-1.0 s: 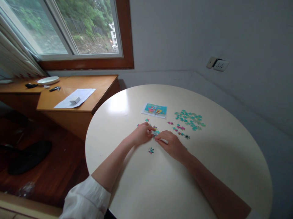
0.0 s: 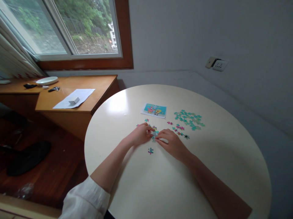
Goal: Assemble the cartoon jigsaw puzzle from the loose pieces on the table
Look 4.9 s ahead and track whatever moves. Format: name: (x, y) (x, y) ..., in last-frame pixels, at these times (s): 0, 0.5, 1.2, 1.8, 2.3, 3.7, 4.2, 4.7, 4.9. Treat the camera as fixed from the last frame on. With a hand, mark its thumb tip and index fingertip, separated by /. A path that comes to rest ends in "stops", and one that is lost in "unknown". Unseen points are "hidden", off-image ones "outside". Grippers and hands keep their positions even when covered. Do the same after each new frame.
teal and purple jigsaw piece: (151, 151) (151, 151) (151, 151) (151, 151) (151, 151) (151, 151) (151, 151) (150, 145) (150, 145)
left hand: (152, 134)/(155, 132) (151, 134)/(155, 132) (150, 135)/(155, 132) (150, 135)/(155, 132) (150, 135)/(155, 132) (150, 135)/(155, 133) (154, 146)/(151, 139) (150, 149)/(150, 145) (150, 149)/(149, 145)
right hand: (156, 140)/(155, 141) (154, 142)/(154, 139) (154, 143)/(155, 140) (154, 144)/(156, 141) (154, 143)/(153, 142) (154, 143)/(156, 140) (159, 136)/(158, 136) (160, 134)/(160, 135) (161, 133)/(161, 134)

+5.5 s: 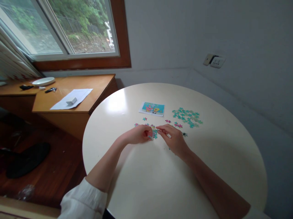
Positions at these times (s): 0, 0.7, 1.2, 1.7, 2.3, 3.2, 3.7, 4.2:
teal and purple jigsaw piece: (151, 137) (154, 131) stops
left hand: (150, 140)/(149, 139) (153, 135)/(155, 133) (153, 135)/(156, 133) (152, 136)/(156, 134) (154, 136)/(156, 134) (154, 135)/(154, 132) (154, 132)/(156, 130) (155, 133)/(156, 130)

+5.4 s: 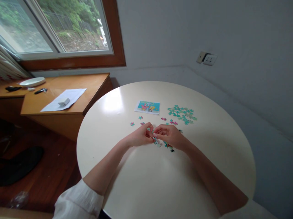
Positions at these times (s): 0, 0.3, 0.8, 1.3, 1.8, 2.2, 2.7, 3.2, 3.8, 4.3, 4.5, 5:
teal and purple jigsaw piece: (152, 136) (153, 138) (156, 139) (160, 141) (161, 142) (161, 144) (162, 146) stops
left hand: (156, 142)/(152, 133) (156, 143)/(153, 135) (160, 143)/(155, 134) (160, 145)/(158, 136) (159, 147)/(160, 141) (160, 148)/(161, 144) (161, 149)/(162, 145) (163, 149)/(163, 145) (163, 149)/(165, 148) (158, 141)/(164, 143) (155, 143)/(166, 147) (159, 147)/(167, 154)
right hand: (153, 136)/(154, 135) (153, 141)/(154, 140) (159, 141)/(157, 142) (162, 139)/(161, 141) (164, 138)/(162, 140) (163, 138)/(162, 140) (166, 139)/(162, 139) (168, 142)/(164, 142) (168, 142)/(163, 141) (166, 137)/(164, 137) (165, 135)/(164, 135) (165, 133)/(164, 133)

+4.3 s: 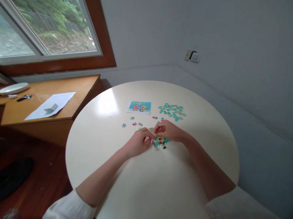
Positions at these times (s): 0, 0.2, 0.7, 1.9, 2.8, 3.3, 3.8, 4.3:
left hand: (149, 140)/(156, 142) (146, 142)/(158, 145) (151, 146)/(159, 152) (132, 126)/(137, 129) (120, 120)/(123, 119) (119, 120)/(123, 119) (140, 132)/(144, 129) (141, 135)/(144, 133)
right hand: (157, 136)/(155, 135) (157, 133)/(155, 133) (156, 131)/(155, 132) (162, 124)/(158, 123) (161, 124)/(156, 124) (161, 124)/(156, 124) (161, 124)/(155, 124) (161, 125)/(154, 126)

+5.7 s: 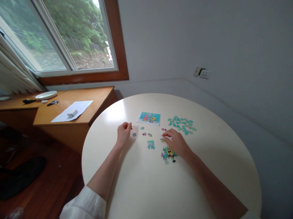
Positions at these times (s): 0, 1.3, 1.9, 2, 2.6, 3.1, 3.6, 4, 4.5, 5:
teal and pink jigsaw piece: hidden (173, 137) (173, 138) (173, 138) (171, 136) (160, 142) (159, 145) (157, 144) (159, 146) (159, 148)
left hand: (131, 123)/(131, 129) (132, 129)/(130, 130) (133, 129)/(131, 131) (133, 129)/(131, 131) (134, 130)/(132, 131) (150, 136)/(147, 137) (161, 148)/(157, 145) (160, 145)/(154, 143) (159, 150)/(157, 148) (157, 151)/(157, 151)
right hand: (165, 136)/(162, 137) (175, 137)/(174, 136) (174, 140)/(172, 139) (174, 140)/(172, 139) (172, 137)/(172, 138) (160, 142)/(158, 138) (158, 144)/(158, 138) (158, 144)/(159, 143) (159, 146)/(159, 145) (160, 147)/(158, 147)

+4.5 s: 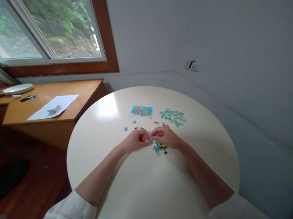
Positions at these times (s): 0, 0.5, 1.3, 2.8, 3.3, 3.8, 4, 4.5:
teal and pink jigsaw piece: (151, 139) (151, 141) (152, 146) (153, 142) stops
left hand: (151, 144)/(149, 142) (149, 144)/(149, 144) (151, 149)/(147, 148) (148, 144)/(148, 145) (147, 144)/(147, 145) (148, 145)/(148, 146) (150, 146)/(147, 147) (154, 149)/(150, 148)
right hand: (151, 139)/(151, 139) (152, 140)/(151, 140) (154, 144)/(151, 147) (155, 139)/(151, 141) (157, 138)/(152, 140) (157, 139)/(152, 142) (157, 139)/(152, 141) (157, 139)/(153, 144)

